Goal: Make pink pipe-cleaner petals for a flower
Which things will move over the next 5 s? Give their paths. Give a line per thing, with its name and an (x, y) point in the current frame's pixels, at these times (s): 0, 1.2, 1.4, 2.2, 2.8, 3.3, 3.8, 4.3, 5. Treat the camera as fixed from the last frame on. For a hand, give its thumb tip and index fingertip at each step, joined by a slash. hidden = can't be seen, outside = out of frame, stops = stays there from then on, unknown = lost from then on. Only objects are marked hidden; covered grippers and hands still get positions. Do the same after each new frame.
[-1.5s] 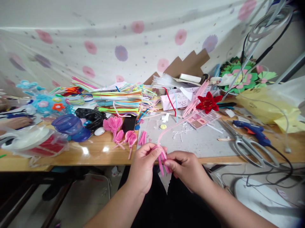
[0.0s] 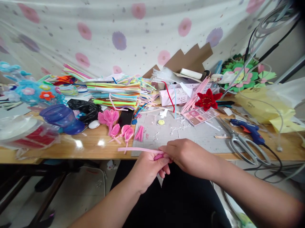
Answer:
pink pipe-cleaner petal with light pink edging: (159, 155) (176, 147) (181, 151) (175, 153) (166, 145) (160, 139) (160, 139) (163, 139) (163, 140)
left hand: (172, 157)/(171, 165) (154, 157)/(156, 165) (146, 162)/(147, 167) (178, 146)/(180, 154) (168, 141)/(169, 144) (163, 137)/(165, 138) (164, 136)/(166, 137) (165, 137)/(169, 134) (163, 139)/(168, 136)
right hand: (168, 156)/(166, 160) (179, 139)/(190, 146) (182, 144)/(192, 151) (174, 140)/(174, 145) (167, 140)/(168, 142) (167, 142)/(163, 145) (163, 143)/(163, 154) (163, 143)/(163, 156) (164, 143)/(157, 148)

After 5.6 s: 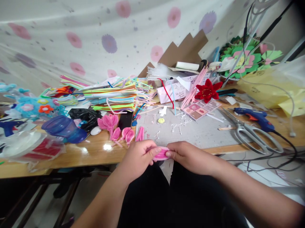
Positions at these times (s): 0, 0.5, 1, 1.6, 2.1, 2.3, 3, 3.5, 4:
pink pipe-cleaner petal with light pink edging: (161, 153) (163, 155) (162, 156) (160, 161) (159, 165) (159, 165) (159, 166) (157, 166) (157, 162)
left hand: (161, 147)/(158, 157) (160, 151)/(157, 163) (173, 164)/(169, 166) (172, 166)/(172, 167) (174, 161)/(171, 165) (173, 165)/(171, 168) (171, 171)/(168, 169) (170, 166)/(165, 164) (166, 156)/(160, 162)
right hand: (165, 153)/(170, 162) (171, 156)/(177, 163) (169, 157)/(170, 158) (174, 161)/(164, 153) (173, 157)/(169, 156) (173, 158)/(172, 158) (170, 162)/(171, 161) (169, 159)/(175, 163) (167, 157)/(168, 157)

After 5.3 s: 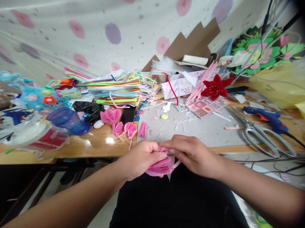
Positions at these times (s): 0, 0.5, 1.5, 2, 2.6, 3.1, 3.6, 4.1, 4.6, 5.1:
pink pipe-cleaner petal with light pink edging: (160, 165) (162, 166) (163, 168) (164, 150) (166, 134) (164, 136) (161, 138) (172, 141) (164, 144) (158, 149)
left hand: (169, 155)/(165, 162) (170, 159)/(162, 163) (169, 158)/(157, 163) (166, 138)/(165, 142) (162, 125)/(163, 125) (164, 131)/(166, 129) (163, 131)/(166, 131) (176, 134)/(178, 130) (167, 136)/(171, 134) (163, 142)/(165, 150)
right hand: (170, 152)/(159, 148) (169, 155)/(166, 154) (169, 152)/(169, 156) (201, 121)/(196, 113) (173, 136)/(168, 139) (167, 133)/(166, 140) (165, 135)/(165, 142) (172, 136)/(175, 146) (164, 138)/(166, 146) (164, 140)/(165, 144)

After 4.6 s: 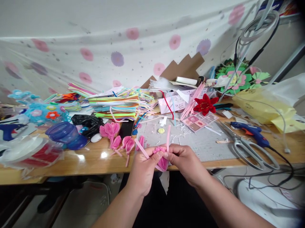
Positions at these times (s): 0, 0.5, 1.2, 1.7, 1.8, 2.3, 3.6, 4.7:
pink pipe-cleaner petal with light pink edging: (162, 158) (156, 164) (161, 176) (162, 185) (160, 186) (163, 190) (161, 180) (150, 166)
left hand: (164, 150)/(167, 149) (161, 156)/(163, 165) (171, 167)/(170, 172) (176, 186)/(176, 190) (175, 186)/(175, 190) (177, 187)/(177, 192) (171, 174)/(169, 178) (159, 157)/(157, 162)
right hand: (162, 152)/(164, 160) (162, 155)/(162, 158) (169, 155)/(159, 154) (164, 169)/(161, 175) (167, 168)/(160, 176) (173, 173)/(167, 186) (170, 172)/(170, 177) (177, 167)/(172, 155)

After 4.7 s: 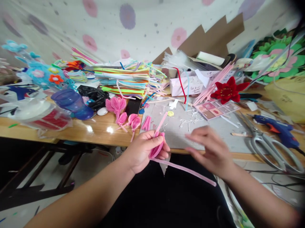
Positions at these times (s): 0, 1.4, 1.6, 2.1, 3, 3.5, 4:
pink pipe-cleaner petal with light pink edging: (156, 146) (165, 150) (167, 153) (164, 156) (162, 150) (164, 151) (167, 144)
left hand: (168, 138)/(165, 143) (177, 153)/(174, 162) (178, 158)/(174, 165) (175, 157)/(172, 160) (173, 145)/(168, 149) (174, 144)/(171, 150) (175, 141)/(170, 149)
right hand: (187, 151)/(185, 138) (170, 144)/(170, 149) (172, 147)/(173, 153) (176, 157)/(176, 160) (175, 141)/(172, 148) (177, 140)/(173, 149) (189, 135)/(182, 134)

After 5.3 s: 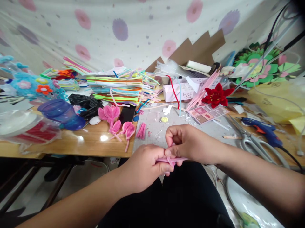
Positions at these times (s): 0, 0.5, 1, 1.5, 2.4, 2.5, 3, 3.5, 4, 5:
pink pipe-cleaner petal with light pink edging: (165, 161) (162, 160) (162, 164) (161, 165) (157, 164) (160, 169) (157, 162) (153, 158) (155, 162) (152, 159)
left hand: (174, 166)/(176, 170) (171, 162)/(167, 172) (174, 159)/(165, 167) (171, 166)/(168, 170) (169, 159)/(164, 168) (172, 165)/(167, 172) (169, 161)/(163, 169) (163, 154)/(159, 165) (165, 155)/(160, 165) (162, 154)/(159, 166)
right hand: (163, 157)/(172, 149) (171, 152)/(172, 151) (173, 163)/(167, 162) (167, 159)/(171, 162) (168, 156)/(157, 157) (168, 156)/(162, 157) (164, 157)/(171, 160) (170, 153)/(162, 145) (163, 152)/(157, 156) (162, 156)/(157, 152)

